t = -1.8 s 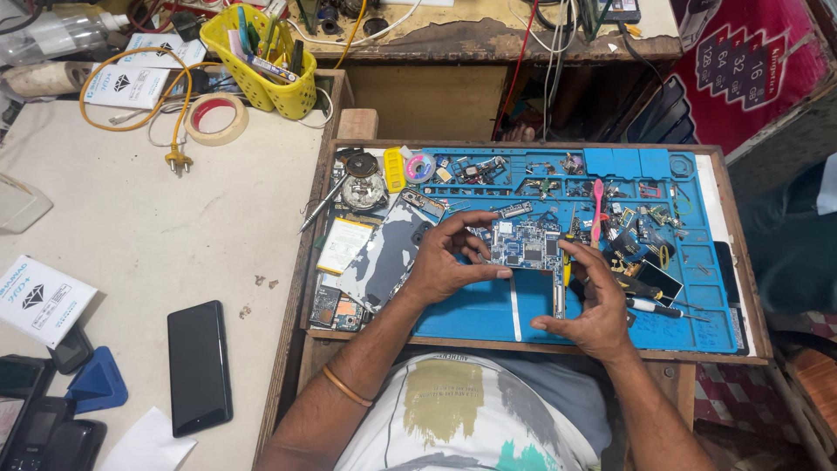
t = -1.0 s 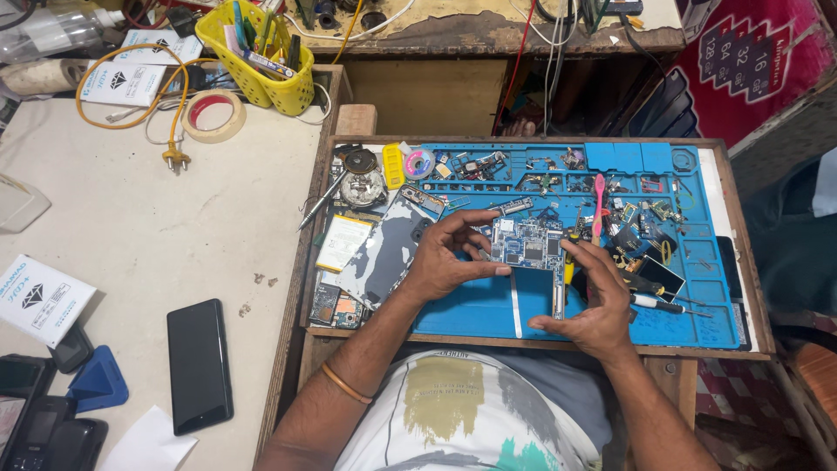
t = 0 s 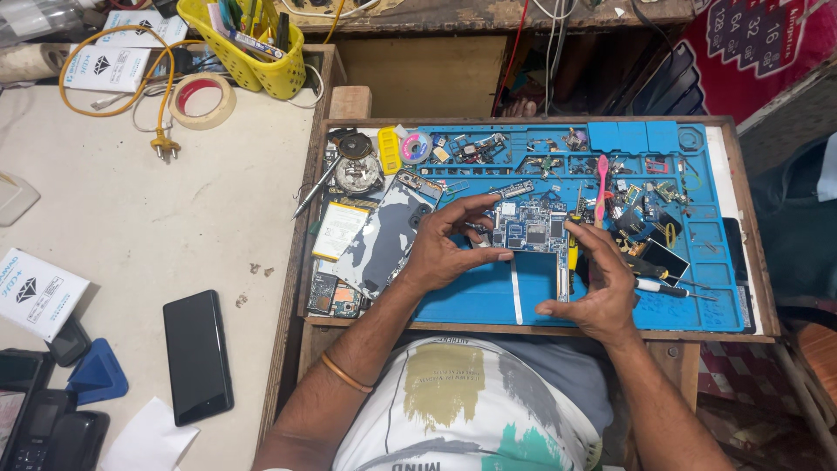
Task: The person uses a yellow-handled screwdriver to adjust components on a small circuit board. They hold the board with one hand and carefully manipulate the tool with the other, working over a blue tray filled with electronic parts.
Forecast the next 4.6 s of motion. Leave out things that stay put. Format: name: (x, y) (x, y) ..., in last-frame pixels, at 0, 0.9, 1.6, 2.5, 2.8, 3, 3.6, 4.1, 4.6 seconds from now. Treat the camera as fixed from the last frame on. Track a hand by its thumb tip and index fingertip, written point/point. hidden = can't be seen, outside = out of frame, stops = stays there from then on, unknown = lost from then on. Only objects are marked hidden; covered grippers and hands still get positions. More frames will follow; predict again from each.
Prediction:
blue L-shaped circuit board: (530, 228) (522, 250) (525, 243) (526, 254) (526, 254) (525, 256) (492, 209) (489, 203) (491, 201)
yellow and black screwdriver: (573, 249) hidden (569, 265) (577, 254) (578, 254) (576, 256) (594, 245) (576, 242) (569, 244)
left hand: (505, 260)/(498, 200) (499, 233)/(482, 255) (497, 235)/(500, 234) (504, 275)/(509, 213) (504, 282)/(509, 213) (505, 285)/(516, 218) (491, 233)/(472, 181) (477, 214)/(464, 178) (475, 210)/(471, 174)
right hand: (535, 311)/(568, 227) (555, 263)/(550, 270) (555, 264)/(562, 258) (560, 273)/(563, 261) (559, 273)/(562, 264) (555, 274)/(561, 264) (586, 251)/(588, 233) (583, 253)/(577, 243) (569, 256)/(572, 237)

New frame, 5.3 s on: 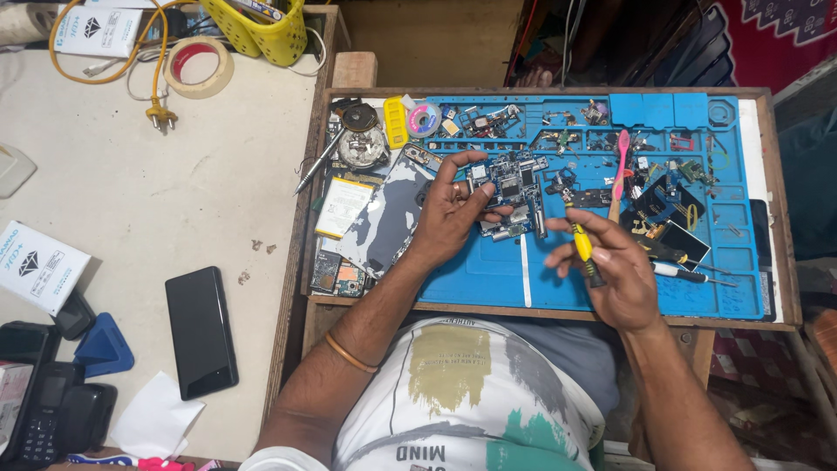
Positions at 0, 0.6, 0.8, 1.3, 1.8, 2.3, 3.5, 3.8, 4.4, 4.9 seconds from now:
blue L-shaped circuit board: (507, 179) (517, 192) (521, 202) (527, 211) (522, 200) (519, 193) (553, 180) (552, 179) (524, 163) (516, 153)
yellow and black screwdriver: (581, 239) (603, 256) (589, 260) (587, 262) (589, 256) (576, 265) (577, 252) (570, 257) (588, 253) (597, 248)
left hand: (489, 187)/(485, 155) (502, 201)/(506, 169) (511, 212)/(515, 179) (518, 222)/(522, 189) (510, 207)/(513, 174) (503, 198)/(502, 162) (543, 189)/(545, 144) (536, 187)/(540, 146) (524, 175)/(513, 136) (525, 177)/(500, 131)
right hand: (589, 250)/(571, 217) (583, 249)/(585, 239) (573, 253)/(576, 239) (570, 253)/(573, 239) (573, 245)/(577, 233) (560, 251)/(563, 242) (563, 239)/(567, 227) (559, 240)/(562, 233) (575, 241)/(574, 229) (581, 237)/(578, 222)

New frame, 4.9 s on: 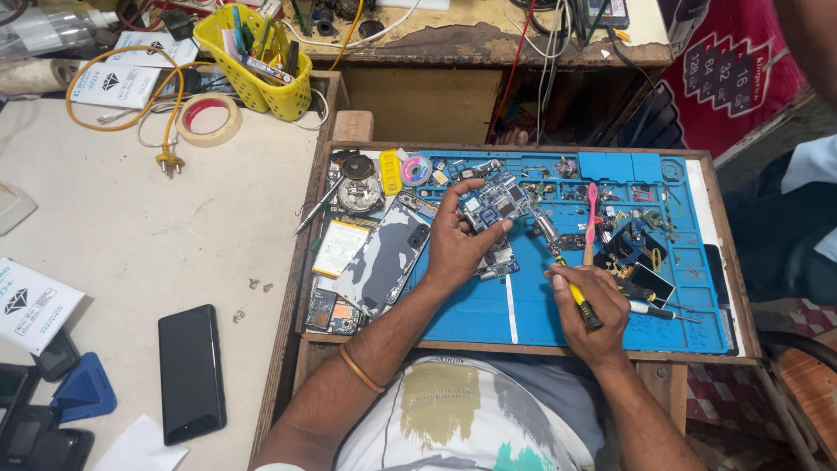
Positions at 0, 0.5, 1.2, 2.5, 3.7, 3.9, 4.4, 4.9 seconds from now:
blue L-shaped circuit board: (498, 204) (489, 210) (510, 227) (525, 228) (514, 231) (516, 236) (533, 254) (534, 259)
yellow and black screwdriver: (573, 289) (575, 291) (565, 284) (582, 283) (568, 291) (571, 274) (560, 271) (561, 273)
left hand: (506, 225)/(484, 184) (493, 212)/(481, 187) (511, 226)/(500, 206) (505, 238)/(517, 193) (494, 207)/(530, 198) (495, 211)/(532, 203) (514, 232)/(546, 230) (514, 236)/(545, 236)
right hand: (558, 278)/(555, 265) (558, 277)/(557, 265) (539, 284)/(555, 263) (560, 273)/(563, 260) (525, 305)/(551, 271) (520, 311)/(572, 243) (511, 338)/(572, 238) (510, 329)/(570, 241)

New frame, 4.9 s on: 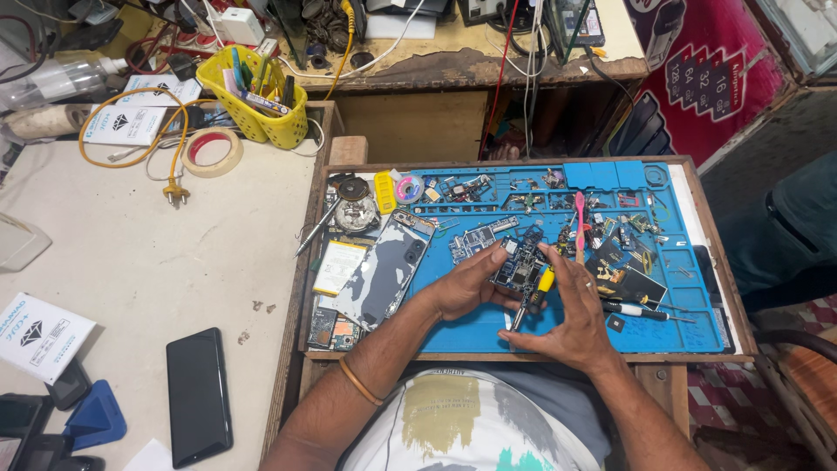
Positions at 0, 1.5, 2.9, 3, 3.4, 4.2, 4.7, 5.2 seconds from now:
left hand: (500, 247)/(532, 246) (503, 245)/(503, 231) (494, 238)/(491, 238) (494, 239)/(490, 240) (493, 239)/(491, 240) (484, 229)/(490, 231) (494, 235)/(504, 235) (507, 259)/(510, 243)

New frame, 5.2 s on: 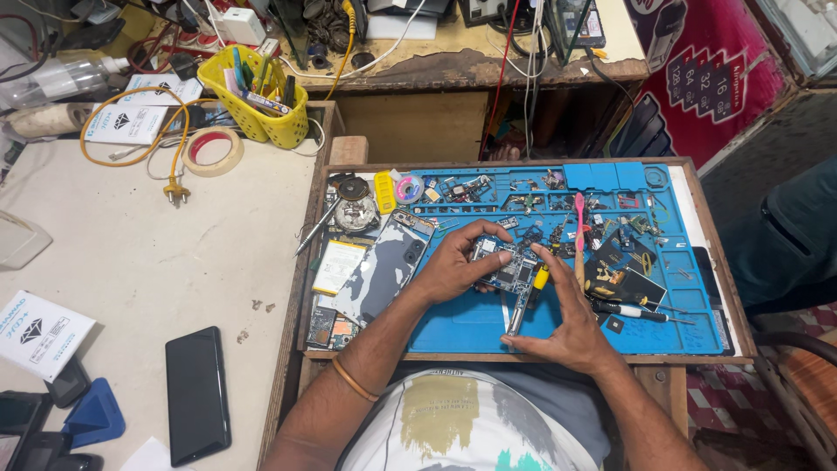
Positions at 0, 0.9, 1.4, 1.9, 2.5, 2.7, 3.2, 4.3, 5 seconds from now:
blue L-shaped circuit board: (509, 267) (507, 268) (508, 268) (506, 269) (518, 256) (522, 254) (521, 265) stops
yellow and black screwdriver: (541, 279) (539, 280) (539, 280) (540, 281) (553, 273) stops
left hand: (508, 259)/(510, 242) (511, 259)/(511, 244) (512, 263)/(512, 245) (514, 268)/(510, 250) (508, 272)/(504, 223) (507, 280)/(506, 222) (509, 292)/(502, 230) stops
right hand: (504, 344)/(540, 248) (504, 344)/(537, 250) (503, 346)/(538, 248) (504, 349)/(535, 251) (511, 335)/(553, 243) (515, 330)/(560, 244) (525, 338)/(556, 249) (526, 347)/(553, 246) (522, 348)/(556, 244)

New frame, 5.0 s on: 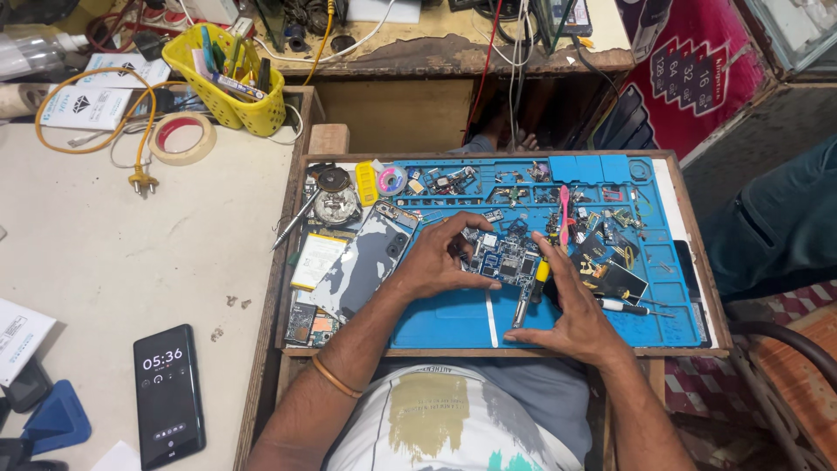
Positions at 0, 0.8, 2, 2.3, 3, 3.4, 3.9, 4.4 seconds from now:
right hand: (507, 344)/(540, 240) (508, 344)/(540, 239) (504, 338)/(530, 258) (504, 343)/(531, 256) (506, 346)/(535, 252) (508, 349)/(537, 251) stops

